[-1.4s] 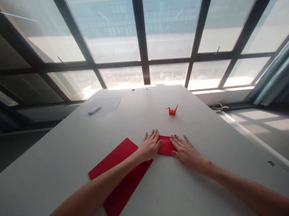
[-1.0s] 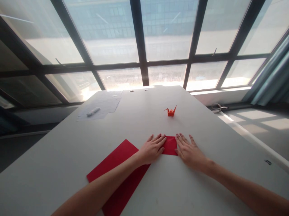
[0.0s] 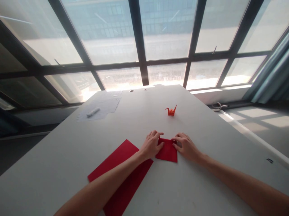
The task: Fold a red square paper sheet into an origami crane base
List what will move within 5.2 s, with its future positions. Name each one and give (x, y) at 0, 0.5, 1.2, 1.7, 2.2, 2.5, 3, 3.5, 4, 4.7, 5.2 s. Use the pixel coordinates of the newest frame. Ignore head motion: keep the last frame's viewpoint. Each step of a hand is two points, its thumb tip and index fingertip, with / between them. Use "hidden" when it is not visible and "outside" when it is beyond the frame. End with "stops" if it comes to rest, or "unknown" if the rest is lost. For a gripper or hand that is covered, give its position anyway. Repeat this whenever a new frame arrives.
small folded red origami paper: (167, 150) (166, 148) (171, 149) (171, 149) (171, 149) (170, 150) (170, 150) (170, 150) (170, 150) (172, 149) (173, 150)
left hand: (162, 143)/(165, 136) (161, 139)/(164, 135) (167, 148)/(174, 149) (167, 148)/(172, 148) (167, 147)/(170, 149) (166, 147)/(169, 148) (165, 147)/(167, 142) (165, 147)/(168, 141) (164, 147)/(163, 146) (167, 149)/(167, 142) (164, 147)/(166, 134)
right hand: (174, 143)/(171, 142) (174, 143)/(173, 143) (176, 141)/(173, 135) (176, 142)/(174, 133) (176, 141)/(175, 132) (176, 144)/(171, 141) (174, 149)/(168, 150) (176, 151)/(169, 152) (177, 152)/(169, 153) (182, 146)/(177, 145) (178, 145)/(173, 140)

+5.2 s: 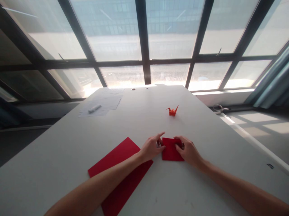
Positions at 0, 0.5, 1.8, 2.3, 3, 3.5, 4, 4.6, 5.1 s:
left hand: (164, 146)/(166, 134) (166, 149)/(167, 150) (167, 152)/(172, 143) (167, 151)/(172, 147) (167, 148)/(168, 150) (164, 147)/(165, 145) (162, 145)/(162, 147) (164, 146)/(169, 146) (165, 147)/(169, 148)
right hand: (177, 145)/(173, 140) (176, 145)/(173, 147) (178, 154)/(171, 151) (180, 154)/(173, 150) (181, 151)/(174, 149) (180, 150)/(176, 151) (181, 151)/(177, 152) stops

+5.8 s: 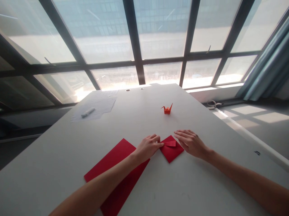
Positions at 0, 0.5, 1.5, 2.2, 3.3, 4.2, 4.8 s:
left hand: (161, 145)/(164, 146) (161, 146)/(164, 146) (162, 145)/(166, 146) (162, 145)/(166, 146) (162, 147)/(166, 146) (159, 147)/(166, 146) (155, 144)/(165, 145)
right hand: (179, 141)/(172, 138) (176, 155)/(174, 139) (180, 144)/(174, 143) (180, 136)/(175, 134) (174, 144)/(170, 137) (169, 153)/(167, 140) (175, 148)/(165, 140)

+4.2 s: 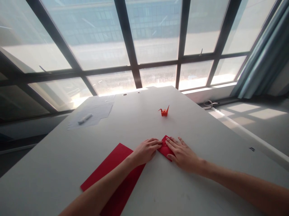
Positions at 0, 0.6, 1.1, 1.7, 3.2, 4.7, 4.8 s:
left hand: (157, 149)/(164, 148) (153, 147)/(163, 147) (154, 148)/(163, 148) (155, 149)/(163, 150) (162, 152)/(166, 148) (162, 150)/(166, 145) (163, 150)/(168, 144)
right hand: (167, 155)/(165, 141) (173, 149)/(163, 142) (173, 148)/(164, 142) (173, 148)/(165, 140) (174, 147)/(171, 148) (166, 138)/(165, 140) (166, 138)/(164, 139)

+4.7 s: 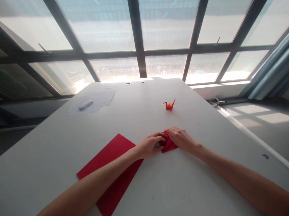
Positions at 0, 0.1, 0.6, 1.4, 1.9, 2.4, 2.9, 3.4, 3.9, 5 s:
left hand: (164, 147)/(169, 142) (165, 146)/(171, 141) (166, 150)/(172, 145) (165, 147)/(171, 137) (165, 148)/(173, 144) (165, 149)/(172, 144) (165, 149)/(172, 144) (163, 147)/(171, 142) (160, 139)/(163, 139) (164, 146)/(168, 136)
right hand: (169, 134)/(167, 136) (169, 134)/(167, 135) (173, 135)/(173, 136) (172, 138)/(171, 136) (173, 136)/(170, 134) (173, 135)/(168, 128) (177, 137)/(167, 137) (175, 141)/(169, 139) (171, 142)/(172, 141) (175, 139)/(175, 142)

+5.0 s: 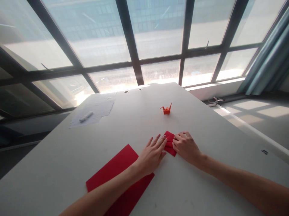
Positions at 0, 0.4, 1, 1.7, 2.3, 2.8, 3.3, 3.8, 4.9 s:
left hand: (164, 151)/(167, 140) (162, 143)/(164, 142) (162, 143)/(165, 144) (161, 144)/(168, 139) (166, 158)/(167, 142) (161, 145)/(164, 141) (160, 143)/(163, 143) (161, 143)/(164, 144) (158, 143)/(163, 137)
right hand: (174, 142)/(175, 145) (174, 142)/(174, 145) (173, 143)/(167, 142) (174, 143)/(168, 142) (173, 144)/(167, 140) (173, 144)/(167, 141) (175, 142)/(169, 139) (175, 142)/(171, 136) (175, 143)/(171, 140)

